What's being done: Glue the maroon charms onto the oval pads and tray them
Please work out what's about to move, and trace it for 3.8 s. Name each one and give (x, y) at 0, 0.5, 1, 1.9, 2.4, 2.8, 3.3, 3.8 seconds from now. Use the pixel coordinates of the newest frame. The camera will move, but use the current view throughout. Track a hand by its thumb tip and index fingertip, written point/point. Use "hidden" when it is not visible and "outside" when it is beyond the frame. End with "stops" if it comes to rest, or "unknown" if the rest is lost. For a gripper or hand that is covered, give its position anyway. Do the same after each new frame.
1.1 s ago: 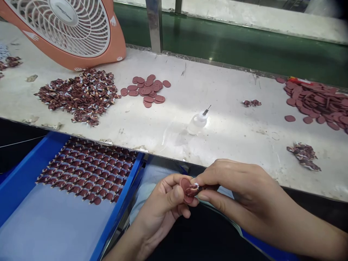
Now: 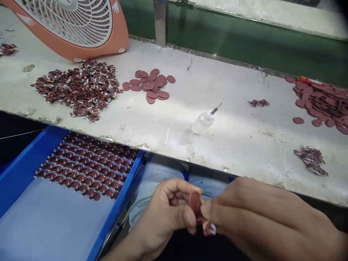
maroon oval pad: (195, 204) (192, 194) (188, 185) (182, 182) (183, 181) (181, 180) (184, 166) (181, 154)
maroon figure charm: (208, 227) (200, 209) (193, 192) (187, 186) (188, 181) (187, 180) (190, 165) (185, 158)
left hand: (197, 214)/(197, 195) (192, 203)/(194, 191) (185, 184)/(190, 184) (176, 178)/(186, 179) (178, 177)/(185, 178) (174, 173)/(184, 177) (169, 164)/(184, 163) (171, 167)/(173, 166)
right hand: (216, 229)/(199, 219) (212, 209)/(195, 207) (205, 198)/(193, 198) (196, 188)/(187, 190) (195, 186)/(191, 192) (196, 183)/(185, 174) (191, 171)/(187, 167) (191, 165)/(185, 159)

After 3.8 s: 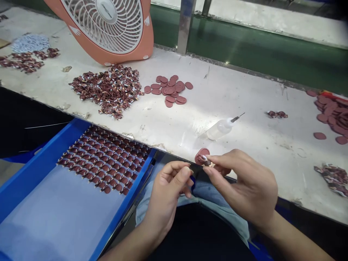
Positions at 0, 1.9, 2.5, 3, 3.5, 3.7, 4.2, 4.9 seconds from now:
maroon oval pad: (202, 156) hidden (104, 195) (103, 193) (104, 190) (103, 191) hidden hidden
maroon figure charm: (206, 160) hidden (97, 200) (96, 199) hidden hidden hidden hidden
clear glue bottle: (220, 130) (220, 130) (220, 130) (220, 130) (220, 130) (220, 130) (220, 130) (243, 147)
left hand: (190, 167)/(189, 167) (101, 195)/(99, 195) (104, 193)/(101, 196) (102, 192)/(100, 192) (109, 185)/(106, 184) (109, 184)/(105, 184) (112, 160)/(107, 153) (185, 110)/(190, 107)

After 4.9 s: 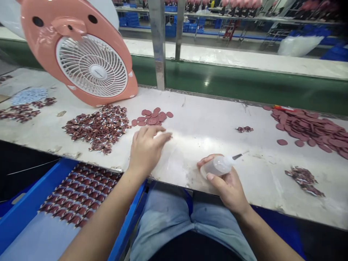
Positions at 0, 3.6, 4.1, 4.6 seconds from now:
clear glue bottle: (216, 167) hidden (237, 228) (238, 224)
left hand: (167, 140)/(171, 136) (177, 221)/(178, 202) stops

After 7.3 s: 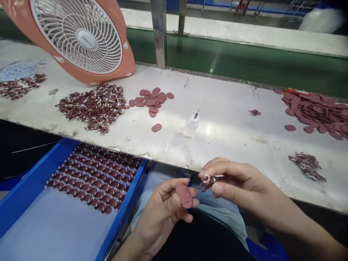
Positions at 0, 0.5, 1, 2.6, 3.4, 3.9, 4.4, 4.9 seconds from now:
maroon figure charm: (208, 181) (187, 193) (185, 193) (192, 213) (191, 205) (190, 202) (187, 200) (185, 195)
left hand: (181, 193)/(187, 183) (181, 193)/(189, 187) (181, 190)/(188, 186) (187, 204)/(191, 193) (188, 197)/(194, 191) (190, 195)/(195, 192) (187, 191)/(192, 189) (184, 188)/(188, 186)
right hand: (211, 185)/(203, 178) (197, 199)/(189, 197) (198, 197)/(189, 196) (207, 215)/(194, 212) (204, 206)/(199, 214) (203, 202)/(199, 210) (201, 199)/(197, 210) (198, 196)/(190, 200)

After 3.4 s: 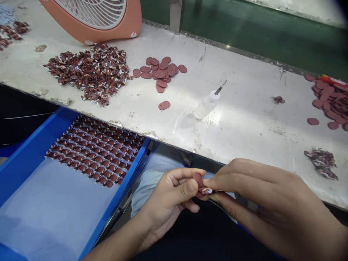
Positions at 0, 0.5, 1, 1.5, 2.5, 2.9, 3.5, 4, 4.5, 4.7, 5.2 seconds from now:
maroon oval pad: (198, 182) (199, 181) (195, 180) (192, 176) (184, 171) (188, 155) (168, 152) (104, 193) (113, 191) stops
maroon figure charm: (206, 191) (205, 187) (201, 184) (199, 178) (188, 168) (189, 163) (161, 153) (98, 199) (105, 196) (106, 196) (106, 193)
left hand: (199, 181)/(203, 175) (201, 179)/(204, 176) (197, 175)/(200, 174) (193, 171)/(195, 169) (179, 163)/(185, 167) (176, 153)/(186, 154) (159, 153)/(161, 156) (99, 196)/(102, 195) (107, 194)/(112, 192) (108, 193)/(112, 192) (111, 187)/(112, 186)
right hand: (217, 192)/(212, 200) (217, 188)/(212, 195) (214, 185)/(209, 195) (209, 181)/(200, 184) (193, 175)/(184, 165) (198, 166)/(192, 159) (184, 177)/(177, 174) (181, 174)/(175, 174) (184, 172)/(176, 170) (184, 171)/(178, 168) (207, 149)/(203, 143)

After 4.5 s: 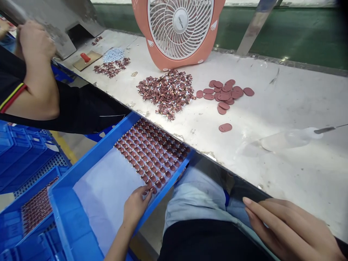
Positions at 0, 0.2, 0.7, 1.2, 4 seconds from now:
maroon oval pad: (225, 128) (225, 128) (225, 128) (225, 128) (325, 235)
left hand: (150, 190)/(152, 189) (151, 190)/(152, 190) (154, 186)/(153, 184) (152, 188)/(152, 184) (341, 243)/(324, 220)
right hand: (249, 206)/(246, 203) (250, 205)/(247, 201) (287, 189)/(287, 182) (314, 175)/(313, 172) unknown

